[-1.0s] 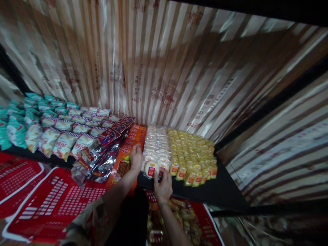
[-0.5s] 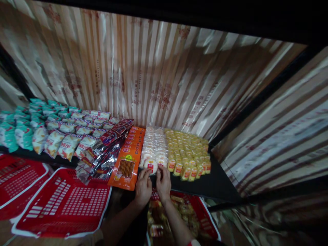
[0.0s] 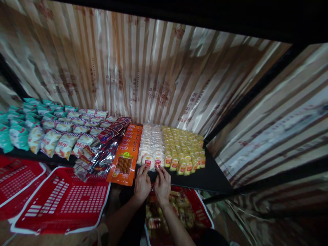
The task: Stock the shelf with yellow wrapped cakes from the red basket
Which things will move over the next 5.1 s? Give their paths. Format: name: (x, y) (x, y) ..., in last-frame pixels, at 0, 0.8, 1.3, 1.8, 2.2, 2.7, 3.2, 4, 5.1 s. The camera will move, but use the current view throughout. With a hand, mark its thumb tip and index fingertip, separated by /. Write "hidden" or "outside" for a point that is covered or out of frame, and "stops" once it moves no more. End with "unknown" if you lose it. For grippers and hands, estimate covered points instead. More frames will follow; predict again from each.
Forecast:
left hand: (145, 176)/(150, 167) (145, 176)/(149, 167) (148, 179)/(155, 169) (149, 177)/(155, 168) (149, 177)/(154, 167) (149, 177)/(154, 167) (149, 177)/(154, 168) (149, 178)/(153, 169) (145, 169)/(143, 158)
right hand: (159, 176)/(156, 168) (159, 171)/(157, 161) (162, 155)/(159, 151) (159, 153)/(158, 150) (160, 152)/(159, 151) (161, 151)/(160, 149) (162, 167)/(159, 163) (159, 173)/(154, 162) (158, 172)/(155, 161)

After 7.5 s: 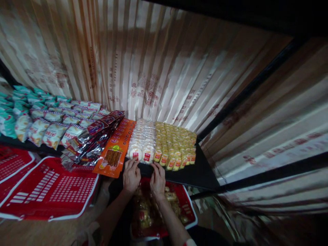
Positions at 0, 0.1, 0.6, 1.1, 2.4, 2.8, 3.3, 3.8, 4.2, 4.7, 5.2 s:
left hand: (136, 168)/(141, 161) (136, 169)/(141, 162) (131, 177)/(135, 171) (129, 178)/(132, 172) (164, 172)/(169, 161) (168, 173)/(174, 164) (168, 174)/(173, 164) (176, 176)/(181, 169) stops
right hand: (156, 174)/(151, 164) (160, 176)/(156, 166) (171, 179)/(168, 166) (171, 176)/(167, 163) (172, 174)/(167, 163) (177, 176)/(171, 164) (181, 175)/(176, 163) (182, 176)/(176, 166) (188, 176)/(182, 170) (187, 174)/(183, 162) (188, 171)/(183, 163)

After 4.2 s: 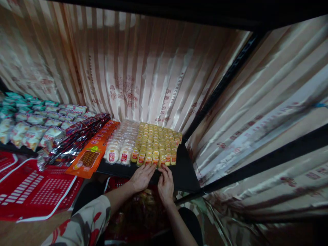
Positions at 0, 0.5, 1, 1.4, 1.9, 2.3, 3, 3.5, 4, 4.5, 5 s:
left hand: (150, 177)/(157, 169) (151, 177)/(157, 169) (152, 178)/(156, 170) (153, 178)/(157, 171) (158, 180)/(163, 171) stops
right hand: (162, 176)/(157, 170) (164, 174)/(160, 162) (164, 171)/(161, 162) (164, 172)/(161, 163) (165, 173)/(162, 164) (168, 169)/(168, 162) (168, 142)/(166, 135) (168, 139)/(167, 135) (177, 144)/(176, 140) (169, 157)/(177, 150) (169, 156)/(176, 149)

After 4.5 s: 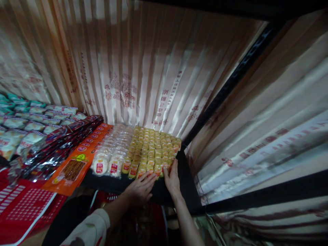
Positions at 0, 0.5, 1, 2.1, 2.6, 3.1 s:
right hand: (165, 167)/(174, 159) (165, 166)/(173, 157) (171, 159)/(176, 155) unknown

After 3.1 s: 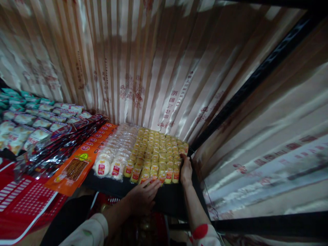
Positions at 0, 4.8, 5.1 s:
right hand: (189, 158)/(181, 154) (144, 242)/(145, 236) (142, 237)/(141, 229)

